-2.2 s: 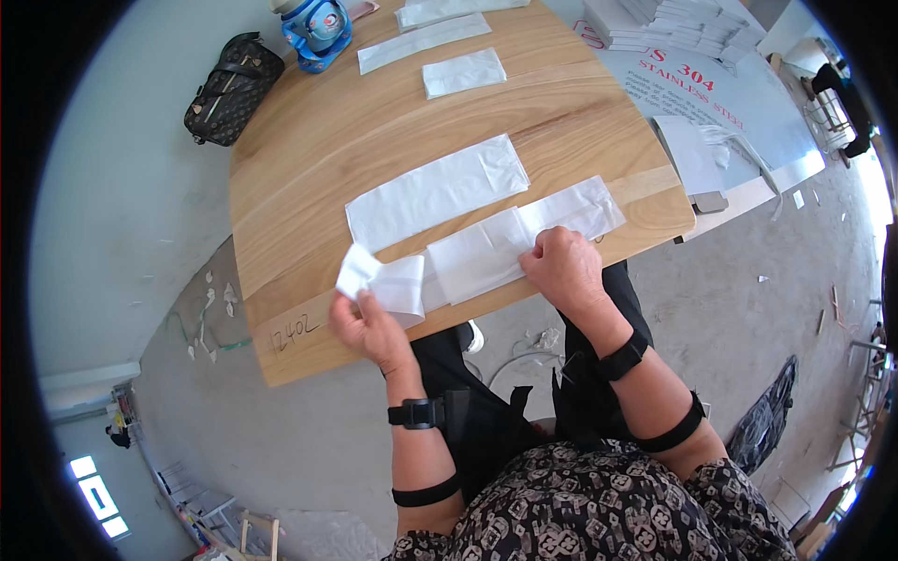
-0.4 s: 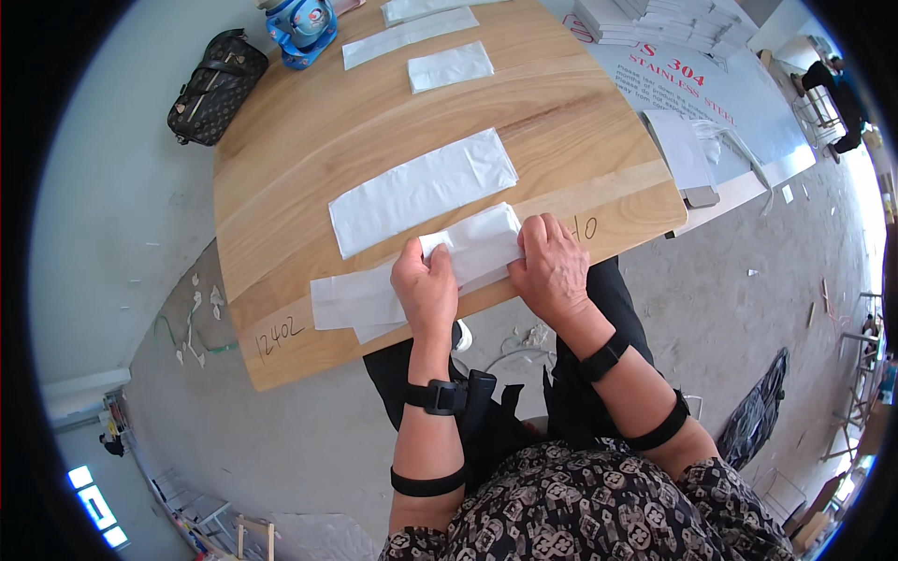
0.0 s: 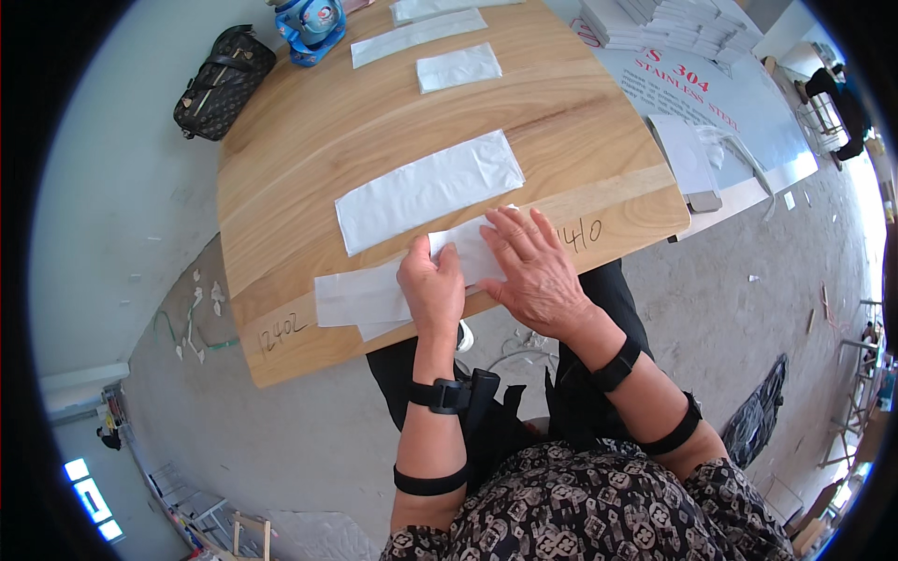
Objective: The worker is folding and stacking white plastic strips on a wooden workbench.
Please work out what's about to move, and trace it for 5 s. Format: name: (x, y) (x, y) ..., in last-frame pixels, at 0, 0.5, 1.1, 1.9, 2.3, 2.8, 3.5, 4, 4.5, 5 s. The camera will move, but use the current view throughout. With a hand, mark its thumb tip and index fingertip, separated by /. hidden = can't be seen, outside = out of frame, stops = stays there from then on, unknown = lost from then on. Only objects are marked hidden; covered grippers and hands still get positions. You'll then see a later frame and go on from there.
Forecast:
white plastic strip: (384, 327) (384, 327) (384, 327) (384, 327) (407, 265) (455, 251) (483, 252) stops
white plastic strip: (362, 296) (373, 293) (417, 267) (504, 243) (529, 234) (580, 206) stops
white plastic strip: (429, 191) (429, 191) (429, 191) (429, 191) (429, 191) (429, 191) (429, 191) (429, 191) (429, 191) (411, 190)
left hand: (446, 245)/(446, 248) (355, 287)/(346, 291) (451, 301)/(431, 276) (424, 294)/(432, 278) (423, 289)/(423, 273) (466, 277)/(457, 264) (500, 287)/(445, 239) (456, 268)/(421, 241) (480, 186)/(474, 186) (474, 181)/(467, 185)
right hand: (487, 288)/(495, 229) (498, 331)/(462, 267) (456, 251)/(448, 262) (577, 221)/(592, 194) (451, 335)/(447, 254) (468, 258)/(472, 245) (509, 218)/(518, 228) (520, 228)/(540, 219) (516, 232)/(542, 218) (496, 173)/(511, 180)

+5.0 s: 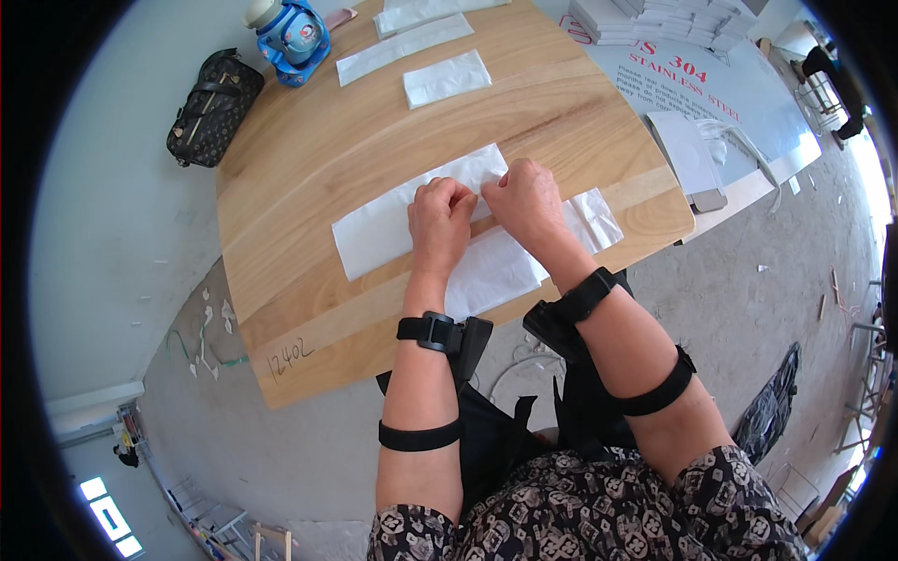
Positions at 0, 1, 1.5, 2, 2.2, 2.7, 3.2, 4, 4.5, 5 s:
white plastic strip: (586, 220) (586, 220) (586, 220) (586, 220) (586, 220) (586, 220) (586, 220) (553, 237) (472, 269) (489, 297)
white plastic strip: hidden (450, 157) (428, 196) (452, 281) (455, 279) (474, 277) (425, 294) stops
white plastic strip: (404, 215) (439, 196) (425, 192) (449, 278) (453, 277) (393, 312) (358, 304) (358, 304) (358, 304) (355, 295)
left hand: (470, 196)/(464, 200) (438, 181)/(437, 187) (381, 228)/(385, 216) (407, 314)/(411, 307) (422, 320)/(417, 304) (440, 289)/(433, 280) (514, 301)/(482, 249) (510, 276)/(494, 260) (441, 272)/(442, 282) (370, 297)/(360, 302)
right hand: (491, 187)/(508, 192) (493, 177)/(502, 167) (488, 169)/(490, 179) (532, 265)/(534, 269) (533, 262)/(538, 268) (530, 258)/(539, 263) (525, 254)/(541, 257) (557, 235)/(564, 221) (494, 310)/(498, 260) (500, 347)/(460, 286)

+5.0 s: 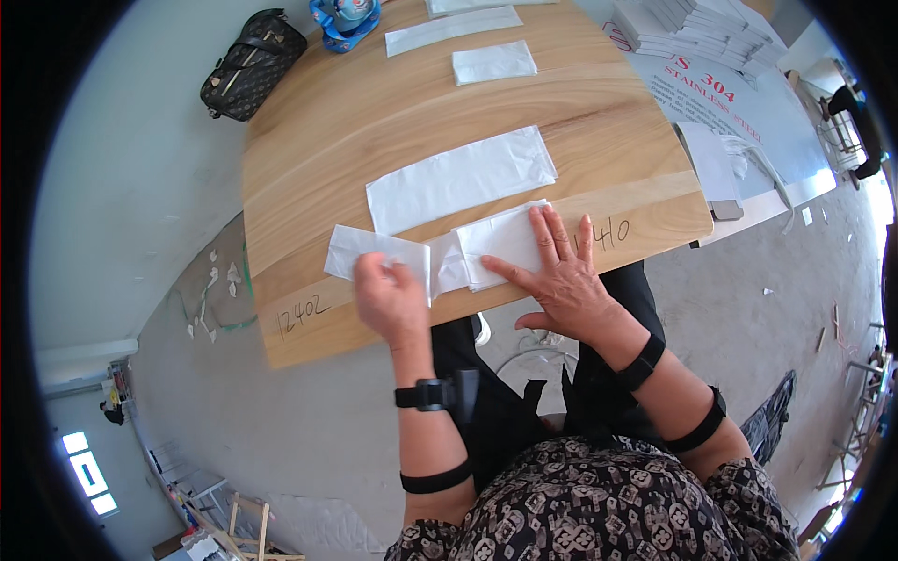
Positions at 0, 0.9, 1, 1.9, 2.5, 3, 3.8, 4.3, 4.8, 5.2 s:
white plastic strip: (446, 262) hidden hidden (435, 250) (476, 242) (500, 243) (502, 242) (517, 240) stops
white plastic strip: (382, 252) (500, 217) (507, 214) (615, 212) stops
left hand: (392, 261)/(382, 264) (424, 289)/(415, 271) (427, 287)/(421, 272) (440, 283)/(442, 274) (490, 270)/(485, 261) (462, 286)/(444, 248) (468, 256)/(461, 253) (489, 242)/(470, 196) (535, 283)/(502, 226) (510, 298)/(474, 234)
right hand: (518, 325)/(487, 258) (573, 187)/(562, 172) (583, 186)/(574, 171) (477, 319)/(480, 243) (491, 238)/(503, 237) (538, 217)/(543, 216) (535, 213)/(544, 216) (535, 209)/(542, 209) (531, 236)/(537, 210) (510, 297)/(510, 228)

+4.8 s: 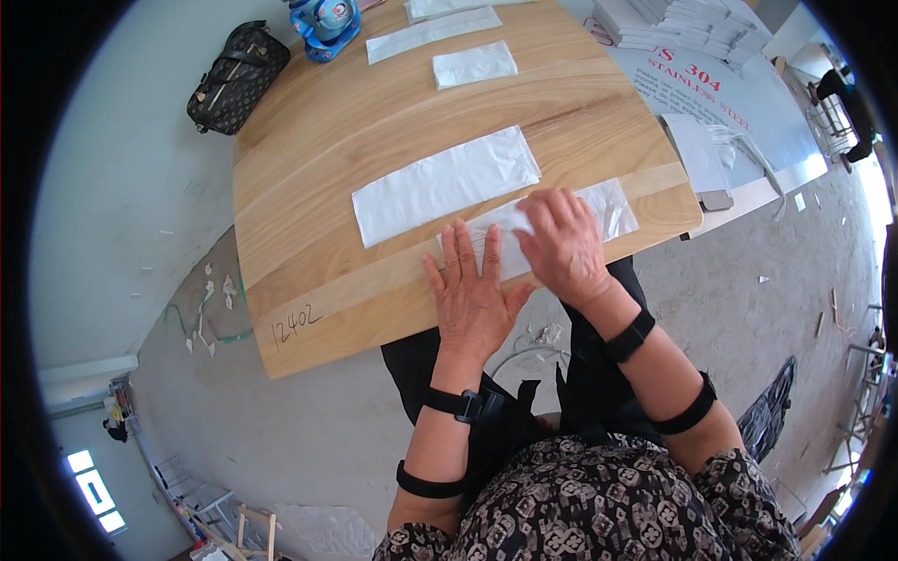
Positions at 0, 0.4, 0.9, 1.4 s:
left hand: (525, 283)/(490, 228) (501, 298)/(462, 237) (496, 184)/(491, 177) (499, 183)/(494, 178)
right hand: (518, 236)/(523, 210) (500, 298)/(497, 230) unknown

